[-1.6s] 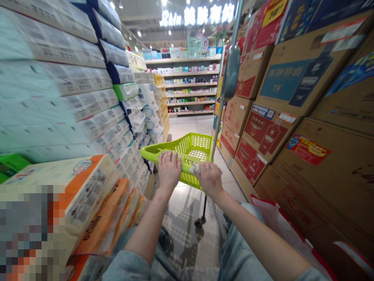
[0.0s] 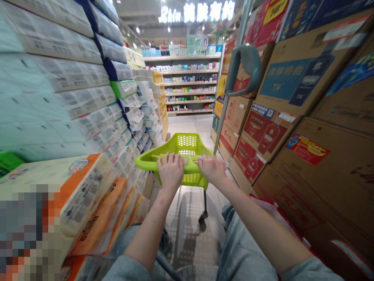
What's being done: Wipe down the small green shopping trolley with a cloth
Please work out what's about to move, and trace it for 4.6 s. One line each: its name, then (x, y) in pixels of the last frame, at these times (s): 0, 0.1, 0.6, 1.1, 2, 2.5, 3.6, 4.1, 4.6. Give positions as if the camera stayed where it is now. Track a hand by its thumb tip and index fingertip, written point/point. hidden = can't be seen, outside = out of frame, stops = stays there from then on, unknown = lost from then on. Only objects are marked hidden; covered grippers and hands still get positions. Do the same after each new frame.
white patterned cloth: (200, 161) (200, 160) (198, 159) (197, 158) (197, 156) (194, 157) (189, 155) (192, 160) (210, 156)
left hand: (182, 160)/(181, 154) (183, 160)/(182, 155) (184, 160)/(182, 154) (186, 168)/(183, 171) (177, 161)/(173, 156) (182, 163)/(177, 155) (179, 163)/(175, 170) (178, 163)/(174, 170) (181, 162)/(177, 171)
right hand: (200, 159)/(204, 163) (200, 159)/(203, 160) (196, 159)/(199, 163) (198, 154)/(202, 161) (193, 160)/(195, 151) (196, 166)/(190, 158) (185, 156)/(186, 157) (193, 169)/(187, 159) (205, 168)/(206, 154)

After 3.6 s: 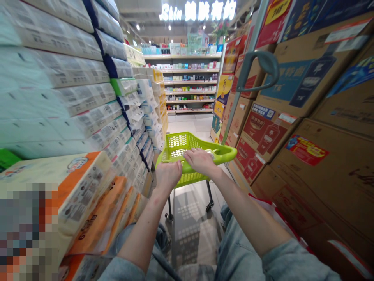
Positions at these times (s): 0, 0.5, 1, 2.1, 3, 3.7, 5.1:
white patterned cloth: (190, 154) (193, 159) (211, 155) (198, 155) (193, 158) (223, 149) (209, 159)
left hand: (180, 162)/(176, 169) (178, 162)/(174, 170) (182, 161)/(177, 170) (188, 162)/(184, 169) (176, 158)/(178, 169) (180, 159)/(180, 169) (195, 166)/(196, 176)
right hand: (185, 155)/(186, 156) (193, 168)/(188, 158) (206, 167)/(207, 153) (199, 158)/(194, 152) (193, 163)/(187, 157) (225, 152)/(220, 146) (205, 162)/(206, 166)

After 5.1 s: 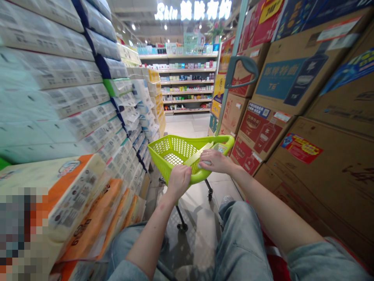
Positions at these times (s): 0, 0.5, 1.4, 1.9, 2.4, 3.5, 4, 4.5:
small green shopping trolley: (183, 158) (184, 160) (183, 162) (182, 162) (180, 163) (178, 165) stops
white patterned cloth: (204, 160) (213, 148) (208, 167) (211, 166) (211, 166) (210, 166) (213, 166) (216, 167)
left hand: (190, 167)/(191, 178) (197, 170)/(197, 180) (199, 170)/(200, 179) (191, 169)/(193, 173) (188, 168)/(190, 174) (197, 169)/(196, 174) (193, 168)/(199, 169) (193, 169)/(199, 170)
right hand: (200, 163)/(201, 167) (211, 143)/(213, 150) (212, 165)/(205, 169) (210, 159)/(213, 170) (219, 172)/(211, 167) (212, 161)/(212, 170) (208, 177)/(210, 163) (211, 177)/(217, 164)

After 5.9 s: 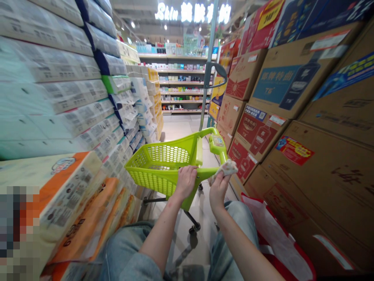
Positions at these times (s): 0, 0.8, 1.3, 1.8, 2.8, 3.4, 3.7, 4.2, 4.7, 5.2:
white patterned cloth: (227, 169) (221, 176) (219, 180) (230, 181) (206, 165) (205, 154) (202, 160) (201, 151) (199, 145) (199, 143)
left hand: (194, 169)/(199, 169) (194, 170)/(198, 170) (193, 171)/(196, 168) (199, 173)/(200, 172) (182, 172)/(183, 170) (188, 174)/(188, 176) (189, 170)/(186, 180) (192, 173)/(190, 181) (194, 174)/(191, 183) (197, 180)/(189, 184)
right hand: (221, 172)/(228, 165) (222, 175)/(214, 174) (219, 178)/(213, 179) (231, 182)/(226, 183) (211, 175)/(208, 166) (206, 156)/(209, 158) (203, 165)/(203, 163) (203, 156)/(199, 151) (201, 151)/(195, 146) (199, 148)/(198, 143)

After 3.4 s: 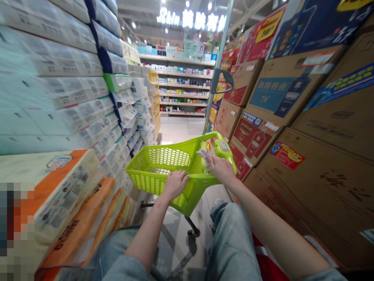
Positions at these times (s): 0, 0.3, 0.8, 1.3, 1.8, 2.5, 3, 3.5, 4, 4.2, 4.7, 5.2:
white patterned cloth: (206, 156) (201, 162) (200, 153) (198, 147) (198, 145) (200, 153) (202, 163) (208, 177) (212, 173) (226, 171) (206, 174) (234, 166)
left hand: (188, 175)/(187, 178) (189, 171)/(186, 182) (192, 174)/(189, 183) (194, 176)/(191, 184) (197, 182)/(189, 186) (198, 179)/(190, 183) (194, 178)/(186, 182) (194, 175)/(186, 179) (194, 174)/(185, 179) (196, 174)/(187, 179) (198, 173)/(191, 179) (200, 172)/(192, 178)
right hand: (207, 158)/(209, 160) (203, 167)/(202, 165) (202, 158)/(199, 153) (201, 153)/(194, 149) (199, 150)/(197, 145) (206, 163)/(199, 156) (207, 167)/(208, 169) (213, 180)/(207, 170) (219, 185)/(211, 181) (232, 181)/(224, 177) (211, 181)/(204, 179) (234, 177)/(232, 172)

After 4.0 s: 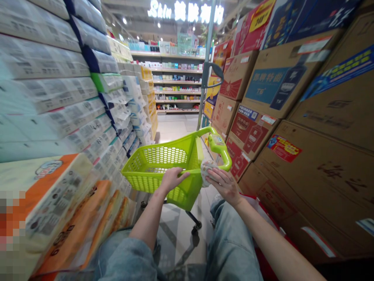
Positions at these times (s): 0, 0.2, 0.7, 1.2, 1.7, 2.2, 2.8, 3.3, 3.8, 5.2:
white patterned cloth: (207, 171) (221, 168) (202, 172) (230, 163) (207, 183) (204, 178) (208, 181) (207, 177) (209, 167) (204, 164)
left hand: (189, 173)/(181, 178) (191, 173)/(183, 178) (194, 172)/(187, 178) (195, 170)/(188, 177) (193, 167)/(190, 175) (191, 167)/(190, 174) (185, 170)/(186, 170) (188, 168)/(188, 168) (187, 171)/(188, 169) (182, 174)/(182, 177)
right hand: (215, 182)/(206, 179) (227, 178)/(219, 174) (206, 179)/(200, 177) (230, 174)/(227, 169) (208, 188)/(203, 187) (203, 183)/(198, 178) (213, 183)/(211, 178) (208, 181)/(205, 175) (207, 173)/(205, 167) (206, 168)/(204, 165)

